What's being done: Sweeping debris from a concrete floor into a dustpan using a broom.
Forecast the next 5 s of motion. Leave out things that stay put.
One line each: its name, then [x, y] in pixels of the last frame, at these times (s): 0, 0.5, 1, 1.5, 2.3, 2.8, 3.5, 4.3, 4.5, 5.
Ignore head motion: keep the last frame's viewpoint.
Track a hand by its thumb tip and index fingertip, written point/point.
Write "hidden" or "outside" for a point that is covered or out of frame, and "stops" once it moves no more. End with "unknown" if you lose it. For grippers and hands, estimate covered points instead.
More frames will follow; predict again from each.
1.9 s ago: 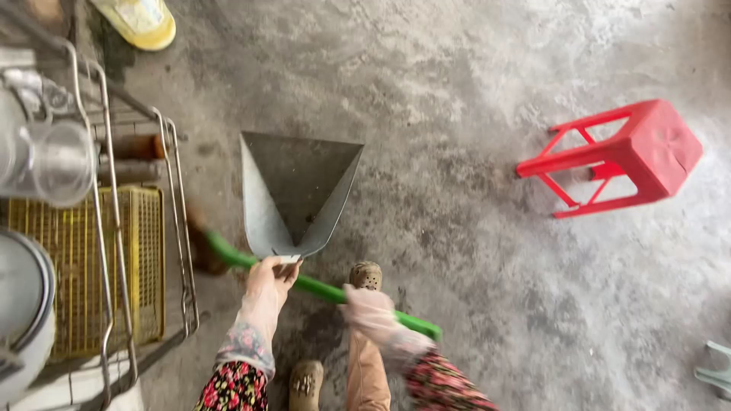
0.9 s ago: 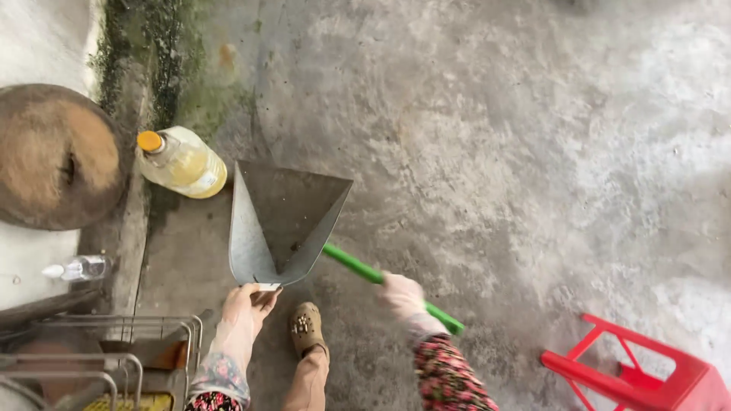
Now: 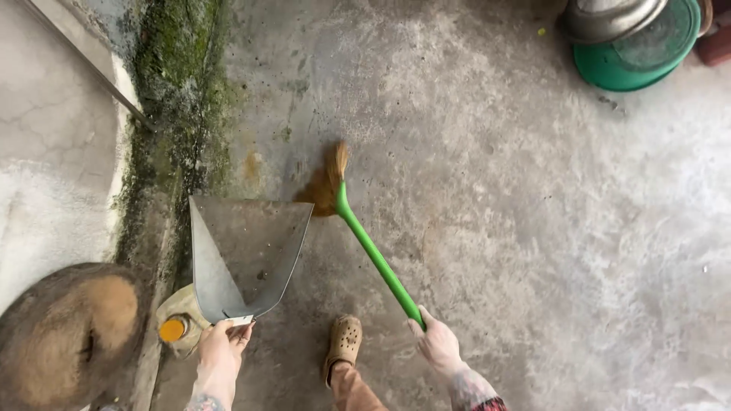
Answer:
gray metal dustpan: [243, 253] [217, 190] [192, 134] [217, 132] outside outside outside outside outside outside
straw broom with green handle: [367, 242] [288, 129] [276, 73] [258, 21] outside [303, 21] [342, 109] [370, 40] outside [448, 67]
left hand: [230, 321]/[232, 319] [191, 249]/[200, 251] [157, 183]/[161, 187] [176, 170]/[180, 176] [227, 10]/[233, 21] outside [281, 26]/[283, 39] outside/[278, 7] outside outside
right hand: [408, 319]/[414, 306] [328, 182]/[333, 176] [304, 131]/[313, 130] [282, 82]/[293, 83] [369, 52]/[368, 59] [304, 70]/[319, 71] [304, 190]/[329, 187] [345, 110]/[361, 107] [332, 19]/[342, 21] [424, 102]/[430, 113]

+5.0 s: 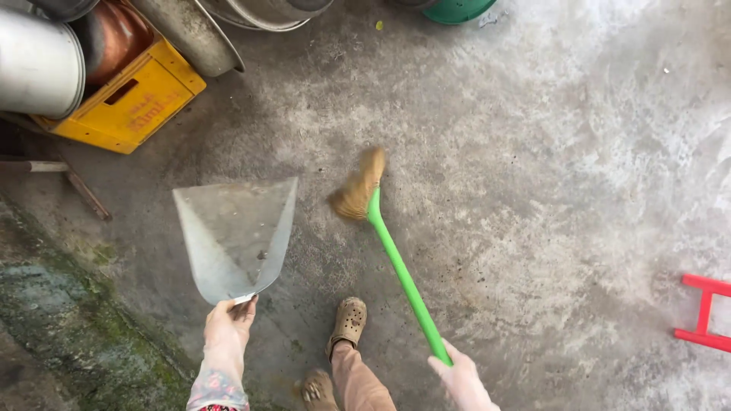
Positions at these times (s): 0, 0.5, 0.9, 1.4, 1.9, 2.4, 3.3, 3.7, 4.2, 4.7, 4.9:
gray metal dustpan: [236, 236] [186, 195] [207, 177] [308, 176] [335, 134] [340, 38] [541, 91] [541, 153] [592, 104] [599, 68] [592, 68]
straw broom with green handle: [397, 264] [256, 208] [425, 249] [386, 258] [478, 223] [466, 96] [585, 206] [488, 324] [540, 240] [619, 180] [528, 196]
left hand: [229, 302]/[236, 299] [174, 263]/[181, 262] [197, 237]/[203, 237] [279, 234]/[283, 234] [301, 173]/[300, 178] [300, 68]/[301, 74] [503, 86]/[496, 88] [513, 128]/[502, 133] [572, 62]/[561, 68] [577, 27]/[569, 31] [569, 31]/[559, 34]
right hand: [430, 356]/[433, 336] [297, 247]/[299, 235] [424, 323]/[428, 316] [413, 347]/[423, 328] [466, 310]/[473, 298] [458, 158]/[455, 162] [558, 242]/[546, 244] [440, 338]/[428, 338] [533, 197]/[532, 194] [610, 136]/[590, 136] [524, 158]/[514, 159]

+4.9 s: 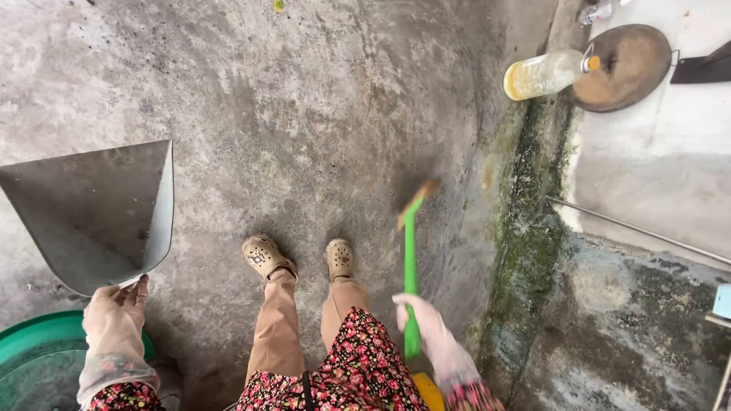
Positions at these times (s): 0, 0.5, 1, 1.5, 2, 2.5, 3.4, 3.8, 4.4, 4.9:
gray metal dustpan: [97, 213] [116, 208] [174, 141] [231, 75] [200, 53] outside [242, 123] [304, 171] [274, 120] [209, 65]
straw broom with green handle: [410, 259] [275, 140] [521, 149] [411, 20] outside outside outside outside outside outside
left hand: [112, 287]/[116, 285] [120, 279]/[130, 273] unknown
right hand: [393, 292]/[398, 297] [271, 194]/[278, 200] [501, 184]/[501, 186] [422, 70]/[406, 75] outside outside outside outside outside outside

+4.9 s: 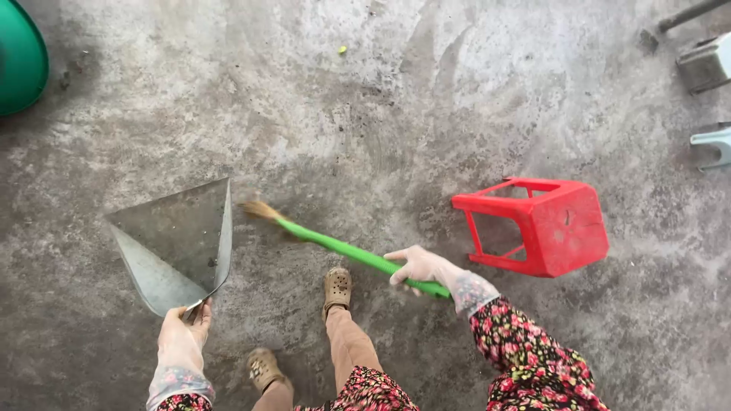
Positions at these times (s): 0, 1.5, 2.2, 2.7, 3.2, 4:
gray metal dustpan: [178, 244] [17, 44] outside outside outside outside
straw broom with green handle: [343, 248] outside outside outside outside outside
left hand: [183, 308]/[192, 306] [9, 105]/[22, 109] outside outside outside outside
right hand: [396, 280]/[385, 255] outside outside outside outside outside

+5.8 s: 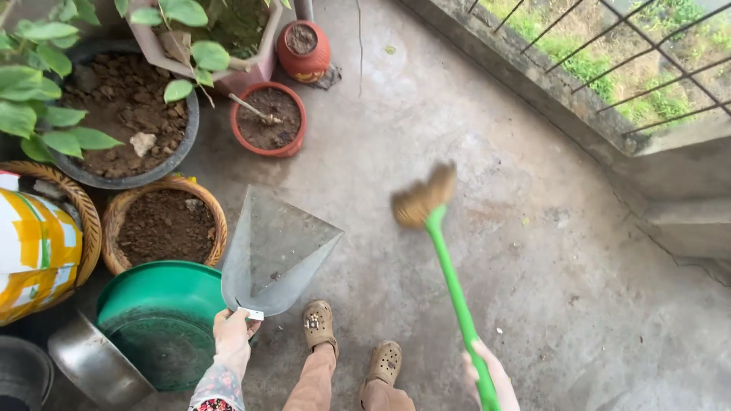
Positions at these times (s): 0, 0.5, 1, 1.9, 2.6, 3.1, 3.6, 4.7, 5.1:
gray metal dustpan: [273, 251] [323, 228] [371, 183] [339, 112] [347, 122] [399, 98] [431, 157] [415, 219] [501, 273]
straw broom with green handle: [452, 285] [488, 240] [524, 194] [443, 71] [462, 14] [553, 202] [550, 249] [527, 404] outside
left hand: [245, 308]/[245, 303] [310, 283]/[309, 279] [348, 229]/[344, 227] [310, 145]/[307, 146] [315, 145]/[313, 149] [366, 126]/[363, 126] [395, 190]/[393, 190] [373, 250]/[368, 247] [461, 296]/[453, 293]

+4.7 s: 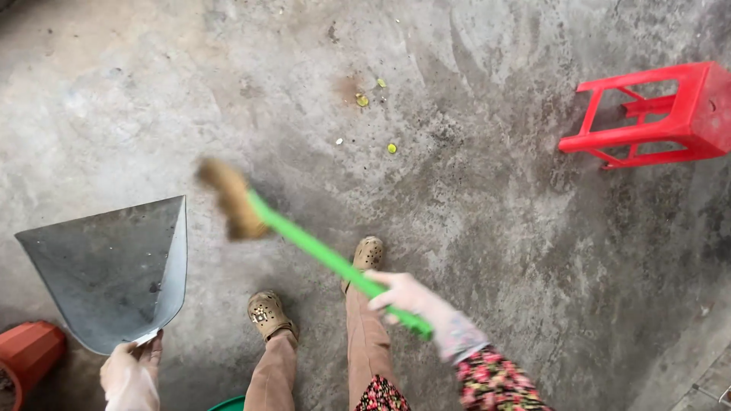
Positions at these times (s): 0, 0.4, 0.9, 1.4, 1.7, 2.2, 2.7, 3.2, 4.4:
gray metal dustpan: [114, 271] [214, 178] [57, 95] [178, 36] [247, 9] outside outside outside outside
straw broom with green handle: [316, 249] [440, 164] [182, 73] [386, 23] [399, 38] outside outside outside outside
left hand: [131, 343]/[136, 339] [217, 249]/[221, 247] [83, 186]/[97, 184] [164, 103]/[169, 110] [212, 66]/[217, 78] outside outside outside outside
right hand: [372, 307]/[361, 274] [477, 236]/[468, 199] [208, 108]/[196, 84] [391, 88]/[399, 75] [425, 108]/[418, 95] outside outside outside outside

